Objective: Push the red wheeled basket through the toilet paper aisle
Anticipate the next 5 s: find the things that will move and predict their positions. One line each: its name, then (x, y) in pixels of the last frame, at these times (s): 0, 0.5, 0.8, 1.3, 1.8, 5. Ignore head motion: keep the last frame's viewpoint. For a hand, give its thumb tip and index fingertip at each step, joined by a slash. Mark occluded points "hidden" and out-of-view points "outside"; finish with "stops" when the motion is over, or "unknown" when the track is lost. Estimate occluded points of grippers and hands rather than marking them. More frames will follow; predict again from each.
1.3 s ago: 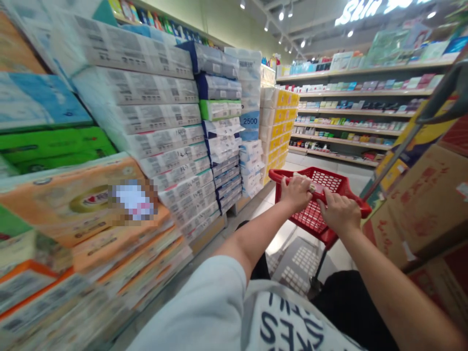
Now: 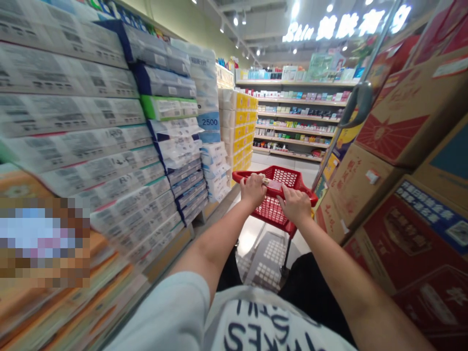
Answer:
crumpled white wipe: (265, 181) (275, 179) (268, 183) (272, 185) (283, 192) hidden
left hand: (266, 186)/(266, 178) (272, 176)/(272, 176) (262, 174)/(259, 177) (266, 175)/(262, 179) (265, 175)/(261, 180) (262, 176)/(258, 179)
right hand: (280, 197)/(283, 185) (272, 190)/(270, 177) (273, 191)/(270, 185) (275, 186)/(270, 181) (284, 193)/(281, 185) unknown

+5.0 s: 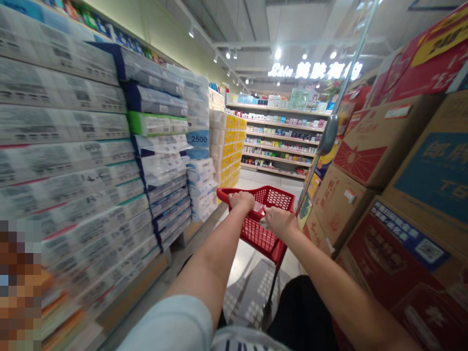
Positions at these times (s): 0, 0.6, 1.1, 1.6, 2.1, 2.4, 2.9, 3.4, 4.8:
crumpled white wipe: hidden (265, 211) (263, 217) (269, 218) (271, 209) (273, 204) (273, 210) (272, 216) (271, 216)
left hand: (251, 196)/(247, 199) (251, 195)/(247, 198) (251, 196)/(248, 199) (263, 197)/(260, 202) (263, 204)/(265, 203) (261, 205)/(264, 204) (262, 205)/(264, 205) (261, 203)/(263, 203) (264, 213)/(266, 210)

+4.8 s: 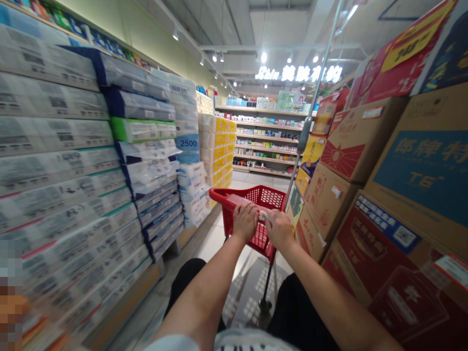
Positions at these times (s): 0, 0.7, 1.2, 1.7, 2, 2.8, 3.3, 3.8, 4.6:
right hand: (267, 218)/(264, 213) (266, 219)/(266, 216) (258, 210)/(257, 211) unknown

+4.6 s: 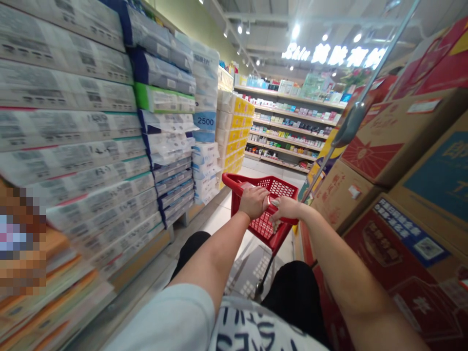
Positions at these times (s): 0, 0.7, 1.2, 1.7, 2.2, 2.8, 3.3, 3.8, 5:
right hand: (272, 220)/(275, 213) (266, 210)/(271, 206) (272, 199)/(274, 203) (269, 196)/(272, 202) (270, 195)/(273, 201) (271, 196)/(275, 201) (271, 199)/(273, 199) (272, 199)/(275, 201) (281, 203)/(278, 199)

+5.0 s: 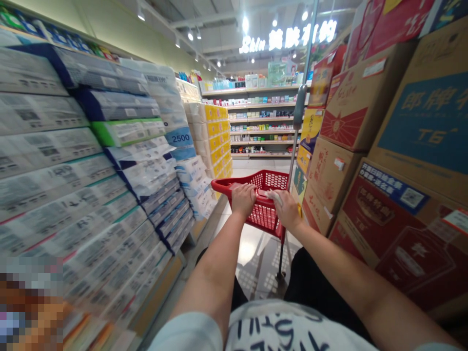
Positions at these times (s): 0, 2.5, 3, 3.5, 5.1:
red wheeled shopping basket: (259, 202) hidden (239, 217) (254, 213) (269, 205)

